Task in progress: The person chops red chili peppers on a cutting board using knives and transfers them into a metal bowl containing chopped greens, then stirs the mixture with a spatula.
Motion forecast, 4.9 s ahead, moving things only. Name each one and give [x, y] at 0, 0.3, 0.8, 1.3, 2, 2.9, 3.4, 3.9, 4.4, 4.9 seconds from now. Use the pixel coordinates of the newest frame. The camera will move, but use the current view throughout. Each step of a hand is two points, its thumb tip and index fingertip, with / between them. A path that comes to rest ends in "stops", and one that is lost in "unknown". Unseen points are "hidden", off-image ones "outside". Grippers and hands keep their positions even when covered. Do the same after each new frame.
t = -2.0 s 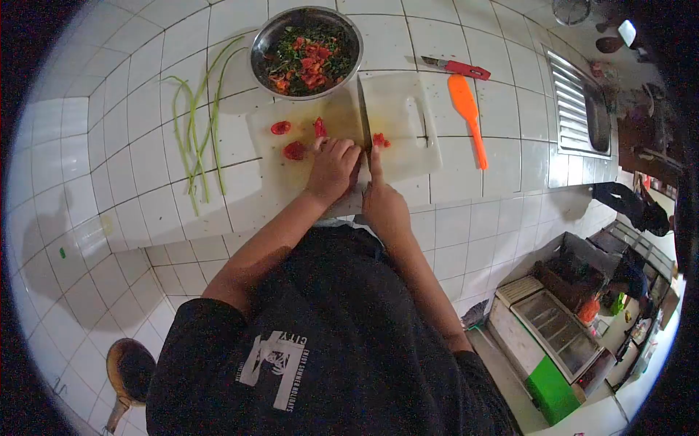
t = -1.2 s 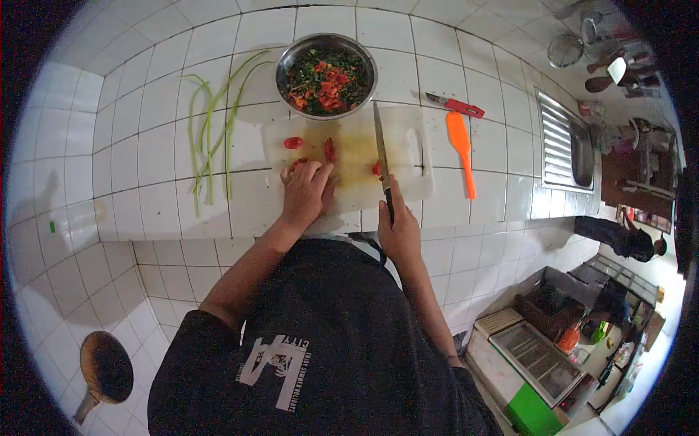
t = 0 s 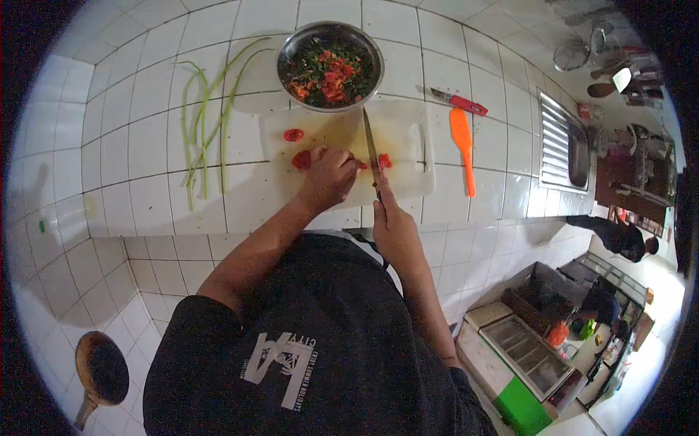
kitchen knife with black handle: [375, 163] [370, 161] [371, 155] [373, 159] [391, 173] [388, 166] [396, 161] [391, 171] [390, 169] [388, 164]
left hand: [356, 174]/[357, 169] [356, 173]/[356, 168] [351, 172]/[352, 164] [359, 177]/[360, 167] [363, 179]/[365, 173] [353, 176]/[353, 162] [363, 178]/[364, 164] [370, 178]/[371, 171] [369, 179]/[370, 170] [362, 181]/[362, 168]
right hand: [378, 205]/[386, 172] [369, 207]/[380, 176] [373, 196]/[382, 162] [375, 211]/[384, 172] [395, 226]/[399, 187] [394, 221]/[394, 183] [399, 213]/[402, 177] [398, 228]/[397, 188] [392, 228]/[394, 186] [390, 217]/[392, 178]

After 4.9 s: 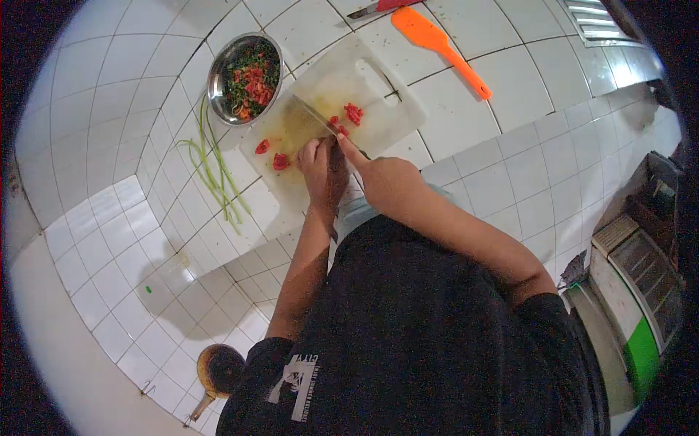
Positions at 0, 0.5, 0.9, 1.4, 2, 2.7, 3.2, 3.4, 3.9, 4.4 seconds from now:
right hand: [368, 177]/[345, 137] [361, 168]/[339, 128] [365, 183]/[345, 141] [366, 197]/[344, 149] [363, 193]/[342, 147] [369, 177]/[347, 138] [365, 173]/[347, 134] [358, 164]/[335, 123] [354, 173]/[333, 134] [359, 182]/[343, 140]

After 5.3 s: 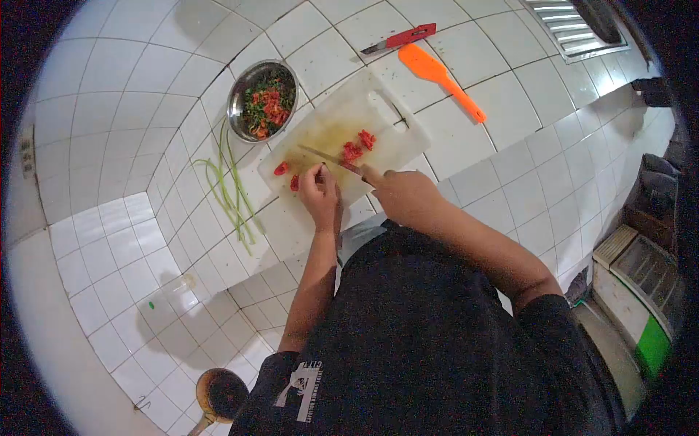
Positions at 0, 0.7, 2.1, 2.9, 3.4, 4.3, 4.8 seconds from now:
kitchen knife with black handle: [345, 165] [359, 154] [365, 162] [369, 157] [356, 162] [353, 158] [345, 150]
left hand: [327, 168]/[323, 167] [334, 140]/[334, 134] [312, 185]/[299, 179] [355, 135]/[354, 128] [366, 128]/[367, 119] [321, 154]/[314, 146] [299, 189]/[278, 177]
right hand: [382, 196]/[372, 173] [385, 159]/[393, 147] [390, 179]/[402, 174] [384, 170]/[399, 165] [368, 182]/[387, 184] [373, 191]/[390, 192] [362, 183]/[376, 182]

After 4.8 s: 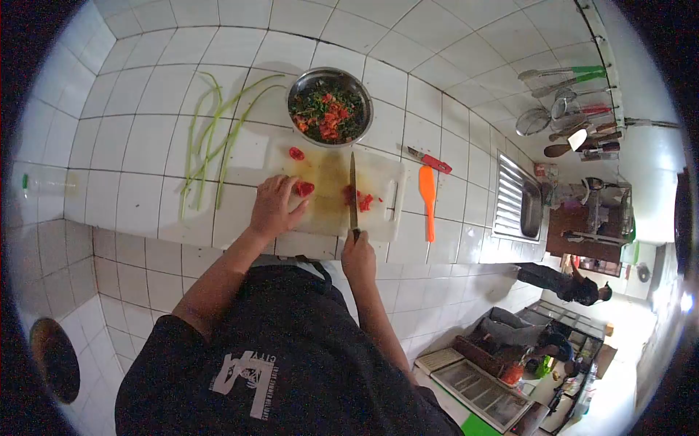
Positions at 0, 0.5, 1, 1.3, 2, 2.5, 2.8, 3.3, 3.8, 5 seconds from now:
kitchen knife with black handle: [354, 202] [367, 208] [340, 212] [344, 218] [336, 214] [340, 209] [337, 212] [342, 199] [333, 201] [341, 204]
large red chili chunk: [305, 189] [304, 192] [326, 208] [333, 208] [332, 210] [334, 210] [334, 210] [334, 209] [331, 210] [328, 213]
left hand: [304, 202]/[297, 178] [305, 202]/[298, 184] [323, 212]/[321, 200] [327, 214]/[324, 208] [324, 216]/[326, 209] [323, 216]/[324, 212] [322, 217]/[326, 209] [325, 215]/[326, 209] [323, 215]/[326, 208] [317, 219]/[316, 211]
right hand: [350, 234]/[357, 239] [364, 242]/[367, 246] [343, 255]/[353, 223] [351, 253]/[354, 226] [339, 260]/[348, 232] [346, 248]/[355, 216] [336, 262]/[346, 232] [340, 244]/[351, 211] [331, 251]/[340, 217] [337, 247]/[350, 219]

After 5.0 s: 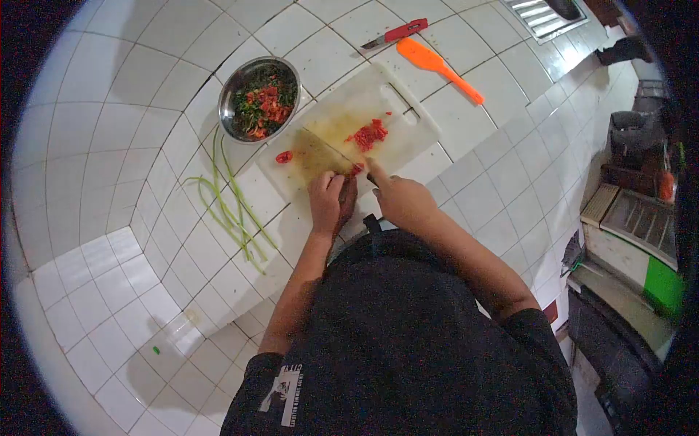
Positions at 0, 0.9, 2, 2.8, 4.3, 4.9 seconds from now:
right hand: [380, 197]/[368, 163] [377, 200]/[394, 203] [370, 184]/[386, 184] [384, 191]/[402, 192] [383, 194]/[398, 196] [362, 179]/[379, 177]

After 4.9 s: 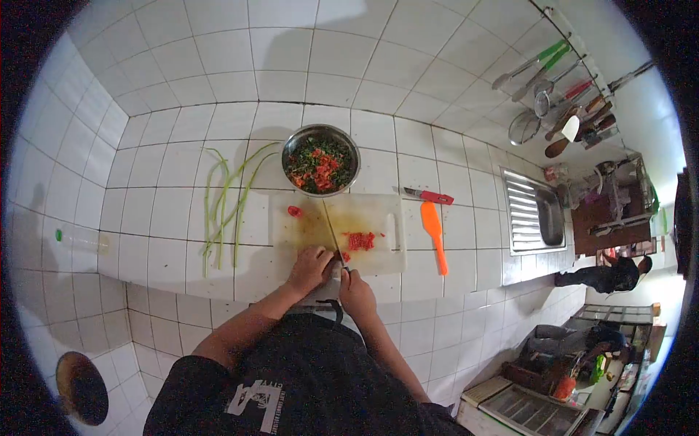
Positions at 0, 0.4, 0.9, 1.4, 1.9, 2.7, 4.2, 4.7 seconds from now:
kitchen knife with black handle: [335, 242] [341, 257] [343, 258] [342, 249] stops
right hand: [343, 272]/[351, 279] [352, 288]/[359, 295] [356, 289]/[362, 294] [358, 274]/[364, 282] [358, 267]/[365, 285] [360, 267]/[364, 287] [365, 268]/[358, 281] [363, 272]/[370, 281]

